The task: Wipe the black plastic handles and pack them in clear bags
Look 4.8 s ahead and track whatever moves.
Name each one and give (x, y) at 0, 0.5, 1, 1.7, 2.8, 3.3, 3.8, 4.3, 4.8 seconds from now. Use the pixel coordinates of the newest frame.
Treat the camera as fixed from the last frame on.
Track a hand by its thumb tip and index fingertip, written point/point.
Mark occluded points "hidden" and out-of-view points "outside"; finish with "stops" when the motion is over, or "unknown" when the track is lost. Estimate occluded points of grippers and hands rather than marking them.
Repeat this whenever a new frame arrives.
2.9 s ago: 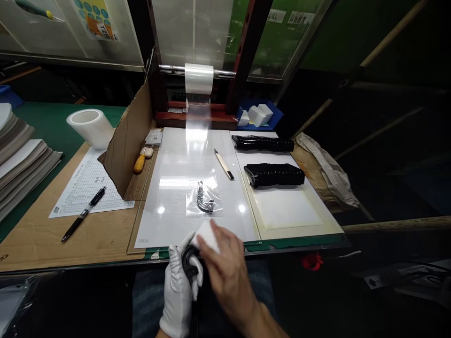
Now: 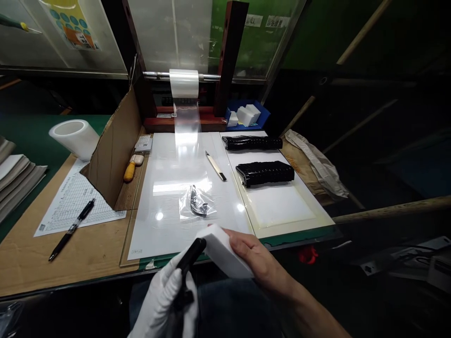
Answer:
white sponge block: (224, 252) (188, 253) (172, 253) (146, 191) (149, 189) stops
black curved plastic handle: (189, 260) (168, 279) (161, 290) (135, 287) outside (328, 247) (223, 252) (198, 183) (199, 181)
left hand: (192, 271)/(197, 264) (185, 262)/(189, 262) (177, 268)/(176, 255) (153, 273)/(147, 254) outside unknown
right hand: (223, 241)/(205, 230) (186, 289)/(169, 279) (177, 276)/(159, 263) (136, 206)/(134, 191) unknown

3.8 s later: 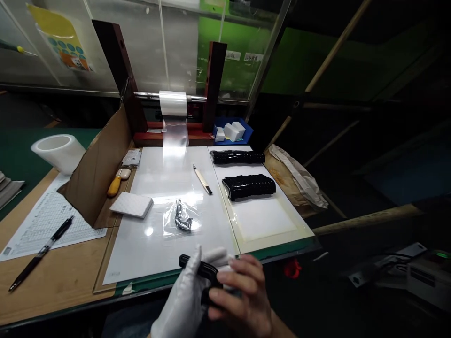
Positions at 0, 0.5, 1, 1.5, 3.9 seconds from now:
black curved plastic handle: (202, 270) (184, 198) (184, 196) (187, 219) (185, 220)
black curved plastic handle: (180, 219) (180, 219) (180, 219) (179, 247) (177, 249)
clear plastic bag: (181, 216) (181, 216) (182, 213) (182, 235) (180, 234)
left hand: (202, 248)/(222, 251) (172, 241)/(172, 225) (168, 228)/(169, 233) (170, 245)/(171, 246) (174, 183)/(172, 176)
right hand: (219, 305)/(215, 287) (172, 185)/(176, 186) (196, 225)/(196, 225) (196, 214)/(197, 214) (185, 189)/(185, 188)

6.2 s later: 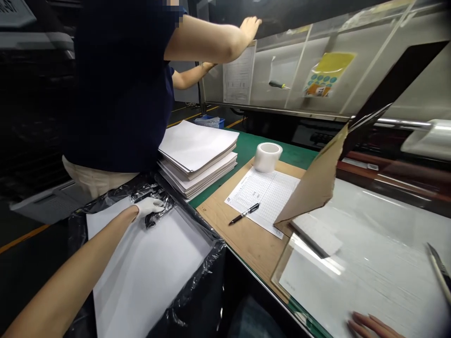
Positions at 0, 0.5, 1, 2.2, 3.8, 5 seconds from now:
white sponge block: (316, 235) (316, 235) (316, 235) (315, 229) outside (333, 336)
black curved plastic handle: (156, 215) (155, 203) hidden hidden hidden hidden
black curved plastic handle: (151, 221) (149, 207) hidden hidden hidden hidden
black curved plastic handle: hidden hidden hidden (313, 296) hidden outside
clear plastic bag: (158, 212) (154, 203) hidden hidden hidden hidden
left hand: (174, 205)/(172, 198) (182, 210)/(177, 201) outside (327, 307)/(304, 283) unknown

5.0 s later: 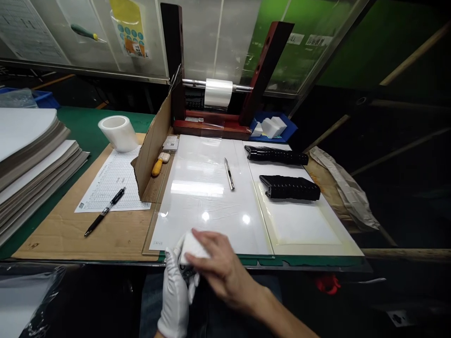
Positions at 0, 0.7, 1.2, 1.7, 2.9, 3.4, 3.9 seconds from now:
white sponge block: (193, 249) (221, 234) (208, 253) (204, 234) (228, 256) (198, 250) (189, 244)
black curved plastic handle: (186, 272) (192, 251) (193, 264) (189, 262) hidden (179, 270) (178, 272)
left hand: (169, 243)/(186, 236) (184, 244)/(194, 241) (188, 251)/(190, 240) (188, 245)/(192, 255) unknown
right hand: (202, 258)/(186, 250) (224, 240)/(217, 223) (214, 260)/(202, 245) (209, 255)/(202, 233) (232, 239)/(214, 229) (200, 279)/(185, 267) (194, 266)/(178, 252)

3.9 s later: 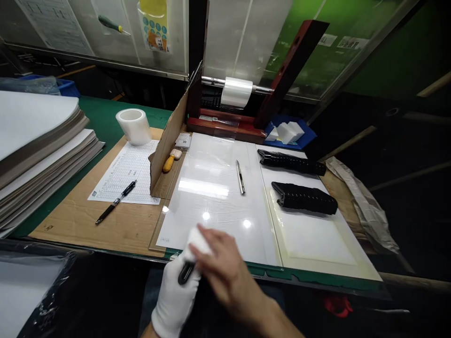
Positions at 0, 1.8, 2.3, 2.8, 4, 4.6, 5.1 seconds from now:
white sponge block: (197, 244) (185, 182) stops
black curved plastic handle: (186, 272) outside (321, 261) (195, 212) (231, 211) stops
clear plastic bag: hidden hidden hidden hidden (231, 232) (233, 212) (233, 208)
left hand: (198, 255)/(202, 255) outside outside (214, 209)/(204, 199) (226, 212)/(225, 202) (224, 192)/(219, 205) (241, 203)/(234, 193)
right hand: (204, 269)/(190, 252) (336, 281)/(328, 278) unknown

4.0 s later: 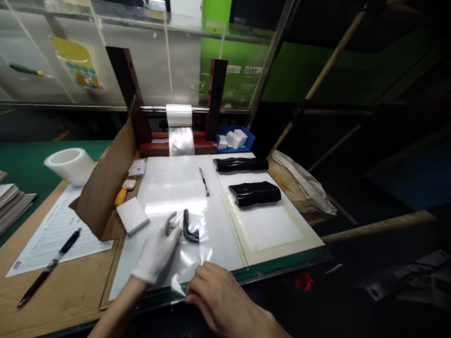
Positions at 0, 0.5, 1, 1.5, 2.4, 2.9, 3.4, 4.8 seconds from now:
white sponge block: (133, 215) (133, 215) (133, 215) (133, 215) (117, 221) (166, 309) (185, 277) (177, 269)
black curved plastic handle: hidden hidden hidden (237, 209) (117, 298) (182, 272) (165, 319) (160, 311)
clear plastic bag: (189, 252) (190, 229) (189, 226) stops
left hand: (179, 234)/(180, 222) (176, 213)/(175, 228) (190, 219)/(187, 210) (243, 211)/(240, 214) (132, 284)/(133, 270) (179, 271)/(183, 277) (169, 317)/(170, 298) (137, 290)/(164, 274)
right hand: (188, 296)/(191, 301) (194, 207)/(195, 201) (234, 235)/(228, 234) (255, 238)/(246, 234) (110, 231)/(112, 215) (174, 309)/(164, 284) (177, 308)/(166, 294) (173, 299)/(156, 288)

